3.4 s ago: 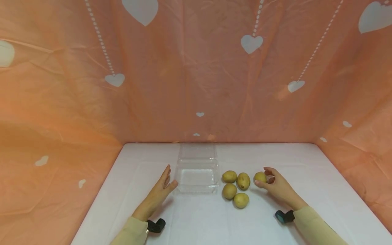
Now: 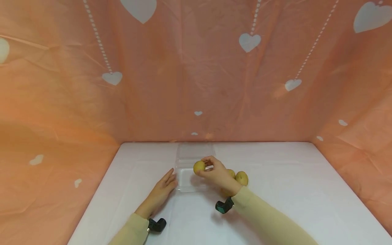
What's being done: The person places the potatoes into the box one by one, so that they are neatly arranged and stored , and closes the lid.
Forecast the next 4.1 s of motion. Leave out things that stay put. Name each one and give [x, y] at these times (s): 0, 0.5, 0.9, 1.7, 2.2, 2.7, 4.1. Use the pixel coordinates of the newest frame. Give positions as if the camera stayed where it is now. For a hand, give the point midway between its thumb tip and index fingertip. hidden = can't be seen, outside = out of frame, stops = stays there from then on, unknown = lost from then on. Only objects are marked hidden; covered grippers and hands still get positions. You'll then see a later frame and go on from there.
small yellow potato: [199, 167] [192, 170] [192, 173] [185, 172] stops
right hand: [197, 167] [189, 171] [189, 173] [184, 176] [188, 169] [220, 168] [237, 201]

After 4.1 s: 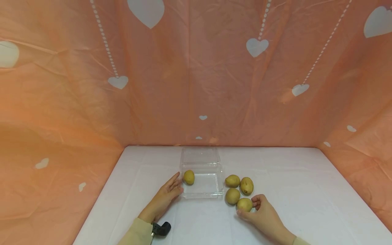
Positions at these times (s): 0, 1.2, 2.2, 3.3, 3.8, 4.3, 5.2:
small yellow potato: [244, 206] [246, 187] [210, 173] [201, 178] stops
right hand: [242, 207] [242, 187] [207, 175] [198, 179] [198, 179] [208, 169] [231, 177]

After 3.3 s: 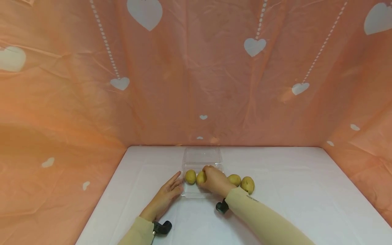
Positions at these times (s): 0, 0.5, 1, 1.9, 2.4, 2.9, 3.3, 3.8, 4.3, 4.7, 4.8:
tapered yellow potato: [234, 180] [234, 180] [234, 180] [234, 180] [233, 180] [232, 178] [232, 167] [213, 172] [211, 174] stops
right hand: [199, 178] [199, 179] [208, 168] [231, 176] [229, 178] [229, 179] [228, 167] [210, 173] stops

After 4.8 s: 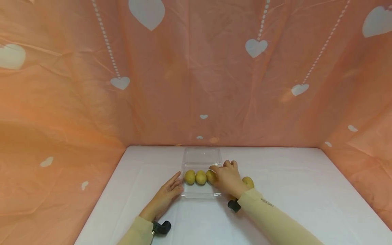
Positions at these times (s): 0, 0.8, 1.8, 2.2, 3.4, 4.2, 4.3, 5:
right hand: [209, 175] [209, 181] [237, 171] [246, 178] [243, 183] [244, 184] stops

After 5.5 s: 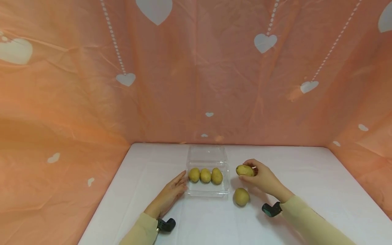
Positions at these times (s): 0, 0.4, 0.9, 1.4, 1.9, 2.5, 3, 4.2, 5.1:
long yellow potato with dark spots: [245, 171] [224, 173] [206, 178] [201, 181] [197, 186] stops
right hand: [239, 173] [217, 174] [200, 180] [195, 182] [193, 185] [195, 186] [221, 171] [236, 193] [238, 191]

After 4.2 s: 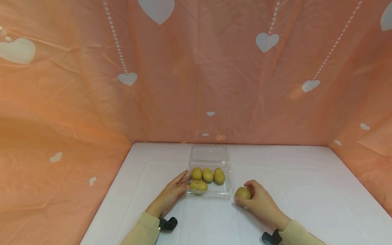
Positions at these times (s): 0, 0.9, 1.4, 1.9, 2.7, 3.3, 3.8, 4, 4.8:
round brownish potato: [243, 195] [246, 192] [238, 176] [218, 181] [215, 186] [217, 189] stops
right hand: [237, 193] [240, 190] [232, 177] [212, 181] [212, 185] [217, 175] [227, 159] [226, 160] [224, 162]

